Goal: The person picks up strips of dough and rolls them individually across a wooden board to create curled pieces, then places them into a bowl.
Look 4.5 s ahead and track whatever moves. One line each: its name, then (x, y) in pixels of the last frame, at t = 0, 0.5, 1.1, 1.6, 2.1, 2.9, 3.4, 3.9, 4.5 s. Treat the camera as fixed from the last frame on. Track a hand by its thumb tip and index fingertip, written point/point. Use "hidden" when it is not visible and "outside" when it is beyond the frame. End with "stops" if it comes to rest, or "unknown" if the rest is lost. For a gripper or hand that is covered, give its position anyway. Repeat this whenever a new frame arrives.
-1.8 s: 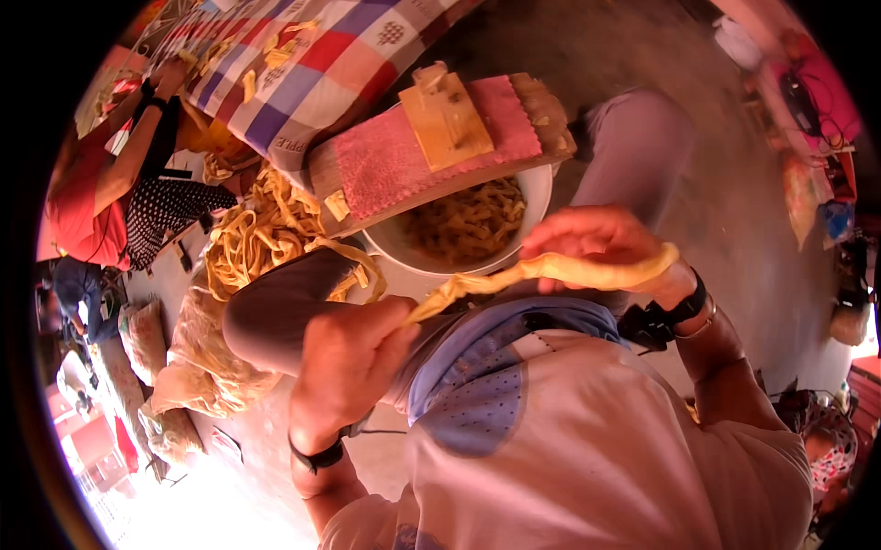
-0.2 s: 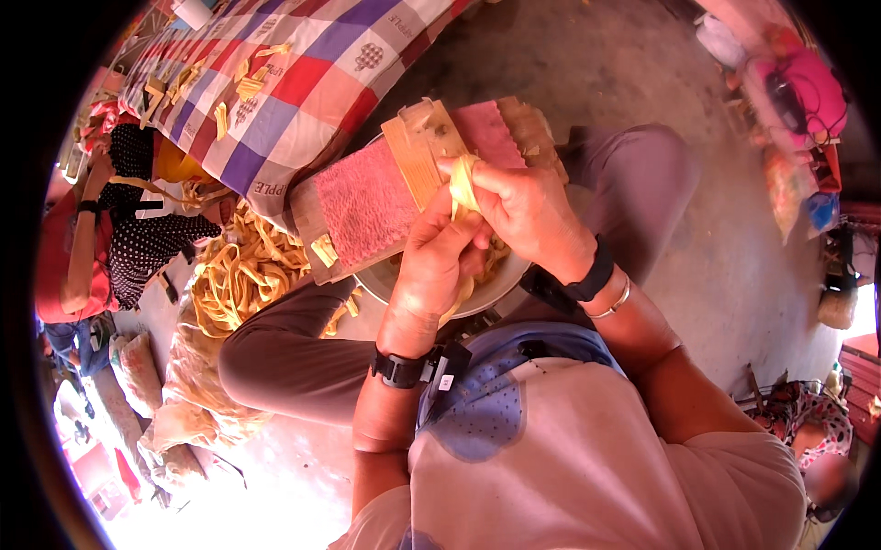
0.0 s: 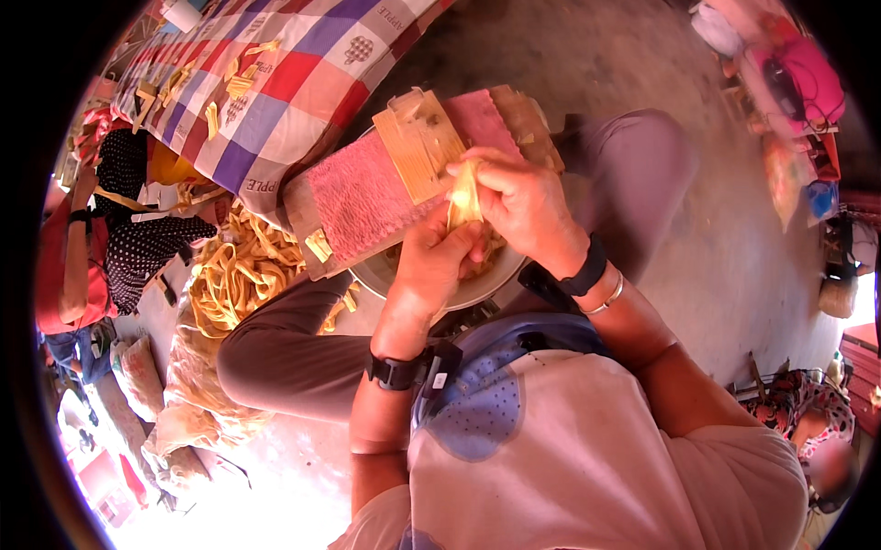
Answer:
long yellow dough strip: (465, 195) (468, 215) (436, 231) (468, 232) (428, 166) (428, 177) (389, 231) (474, 309) (482, 210)
left hand: (475, 227)/(476, 216) (475, 226)/(462, 186) (431, 259)/(427, 262) (443, 252)/(440, 252) (406, 185)/(406, 184) (443, 199)/(441, 190) (398, 247)/(411, 244) (446, 232)/(461, 248) (464, 229)/(464, 209)
right hand: (470, 184)/(463, 173) (464, 213)/(450, 207) (479, 232)/(460, 179) (490, 240)/(472, 211) (460, 156)/(457, 155) (477, 230)/(476, 221) (479, 242)/(467, 219) (470, 299)/(456, 296) (477, 211)/(467, 203)

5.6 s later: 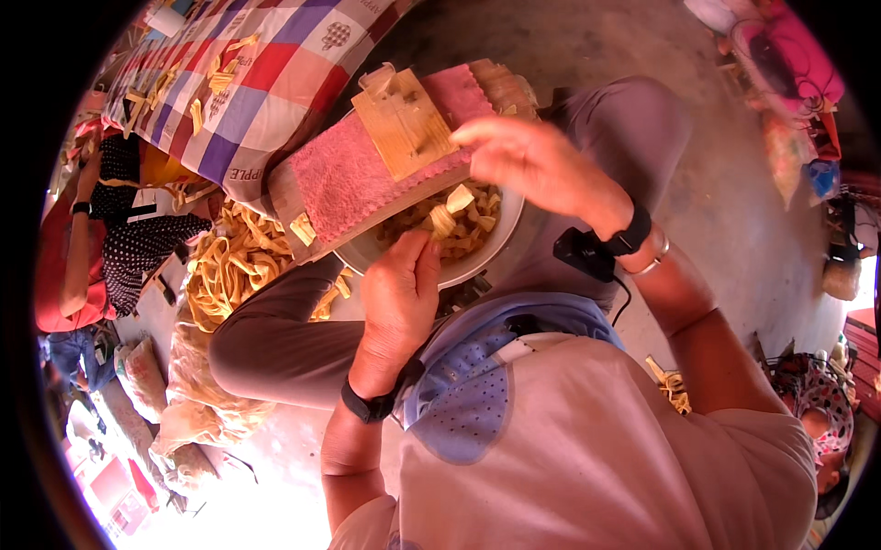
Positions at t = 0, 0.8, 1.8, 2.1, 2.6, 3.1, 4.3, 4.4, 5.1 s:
long yellow dough strip: (445, 219) (450, 202) (454, 223) (456, 232) (459, 173) (459, 175) (409, 133) (403, 126) (409, 164)
left hand: (438, 249)/(438, 247) (434, 215)/(434, 213) (399, 191)/(398, 193) (413, 189)/(438, 204) (437, 193)/(447, 169) (459, 185)/(448, 167) (378, 155)/(376, 156) (372, 145)/(372, 143) (418, 169)/(419, 168)
right hand: (477, 172)/(466, 144) (468, 202)/(471, 203) (423, 189)/(417, 160) (436, 238)/(429, 257) (454, 174)/(454, 177) (463, 191)/(449, 184) (439, 124)/(438, 124) (433, 112)/(432, 112) (452, 198)/(459, 193)

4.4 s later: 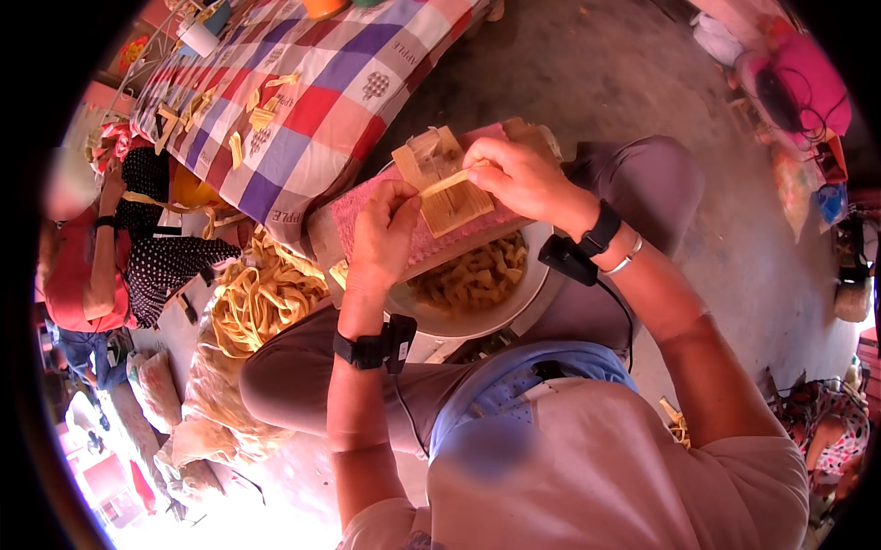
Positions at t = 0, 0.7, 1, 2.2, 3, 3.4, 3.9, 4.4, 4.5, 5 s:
long yellow dough strip: (443, 184) (452, 225) (439, 266) (567, 357) (457, 243) (488, 265) (482, 244) (480, 276) (485, 274) (502, 287)
left hand: (413, 200)/(413, 198) (460, 231)/(460, 229) (453, 274)/(458, 266) (525, 366)/(532, 348) (475, 278)/(482, 264) (473, 278)/(485, 240) (476, 250)/(484, 251) (464, 293)/(460, 285) (474, 292)/(468, 286) (478, 296)/(472, 301)
right hand: (472, 174)/(471, 172) (490, 259)/(496, 254) (507, 274)/(505, 264) (567, 403)/(549, 391) (466, 245)/(447, 224) (485, 259)/(467, 263) (499, 252)/(497, 241) (503, 286)/(471, 250) (507, 275)/(475, 246) (524, 293)/(520, 278)

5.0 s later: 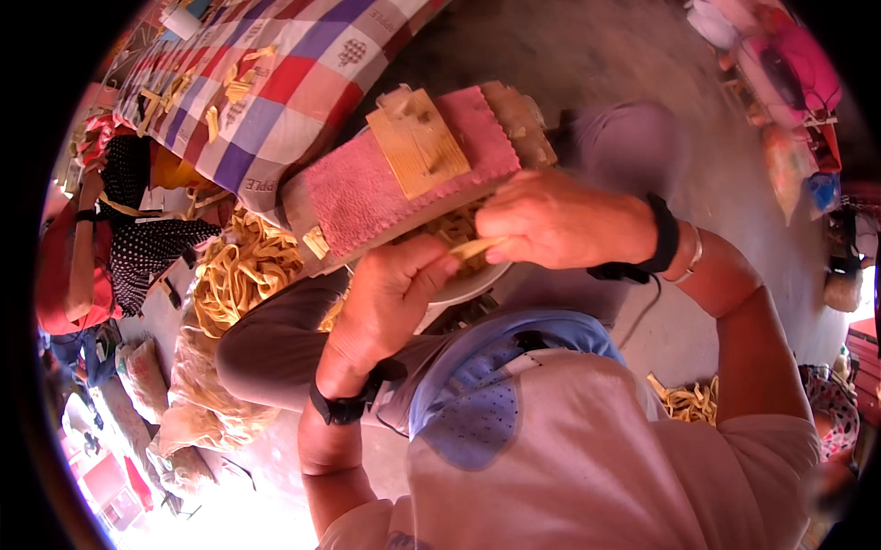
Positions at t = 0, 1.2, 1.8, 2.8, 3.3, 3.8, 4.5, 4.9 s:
long yellow dough strip: (475, 249) (380, 171) (475, 290) (335, 276) (357, 241) (351, 267) (460, 238) (477, 238)
left hand: (449, 259)/(443, 264) (369, 171)/(366, 168) (455, 316)/(456, 307) (467, 236)/(472, 221) (673, 273)/(683, 222) (492, 264)/(486, 216) (450, 270)/(451, 269) (446, 258)/(442, 256)
right hand: (499, 256)/(494, 240) (459, 147)/(458, 145) (466, 268)/(483, 265) (466, 196)/(457, 188) (651, 203)/(647, 163) (494, 260)/(475, 247) (485, 195)/(477, 180) (507, 233)/(519, 220)

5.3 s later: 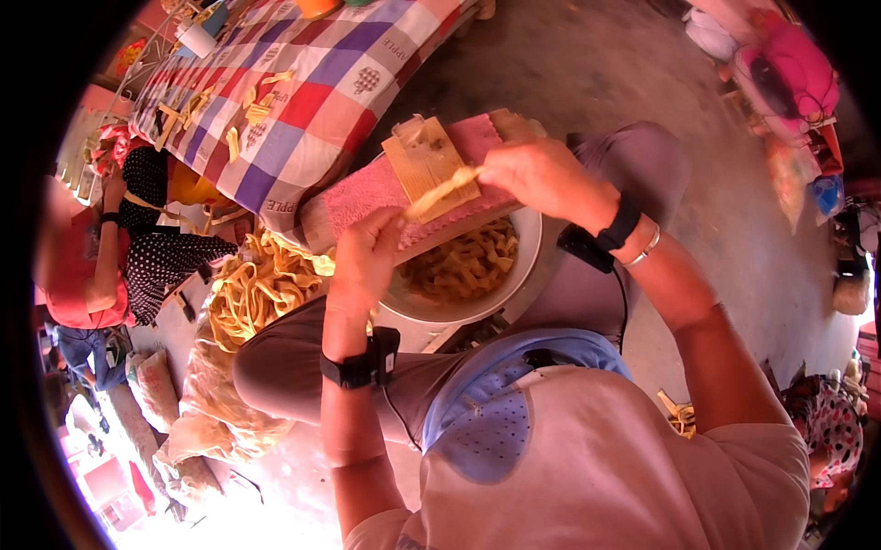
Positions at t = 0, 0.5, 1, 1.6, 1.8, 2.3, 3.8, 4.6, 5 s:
long yellow dough strip: (438, 194) (433, 179) (443, 192) (354, 289) (358, 314) outside (476, 230) (462, 265) (477, 271)
left hand: (401, 223)/(405, 222) (389, 197)/(386, 198) (452, 219)/(450, 216) (447, 285)/(459, 285) (497, 309)/(482, 309) unknown
right hand: (487, 182)/(502, 180) (478, 160)/(489, 163) (478, 228)/(495, 226) (468, 272)/(442, 241) (481, 252)/(482, 249) outside (481, 250)/(474, 241) (494, 269)/(467, 236) (494, 269)/(498, 273)

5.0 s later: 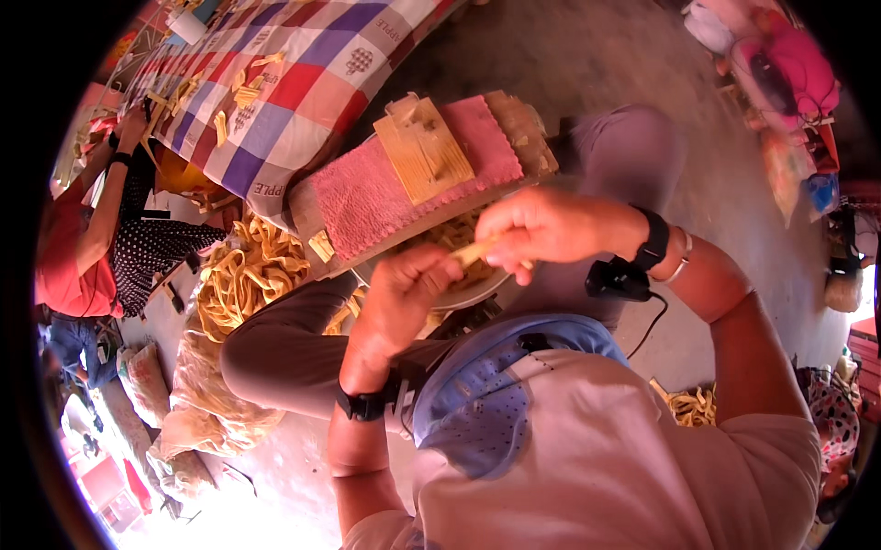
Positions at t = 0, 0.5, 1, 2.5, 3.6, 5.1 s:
long yellow dough strip: (472, 253) (423, 150) (391, 269) (470, 342) (474, 236) (471, 259)
left hand: (449, 263)/(450, 267) (393, 165)/(396, 166) (389, 190)/(392, 179) (444, 287)/(456, 299) (477, 249)/(472, 209) (466, 275)/(467, 288)
right hand: (490, 251)/(494, 256) (452, 139)/(449, 138) (466, 205)/(455, 202) (474, 347)/(487, 348) (471, 230)/(454, 228) (496, 268)/(497, 250)

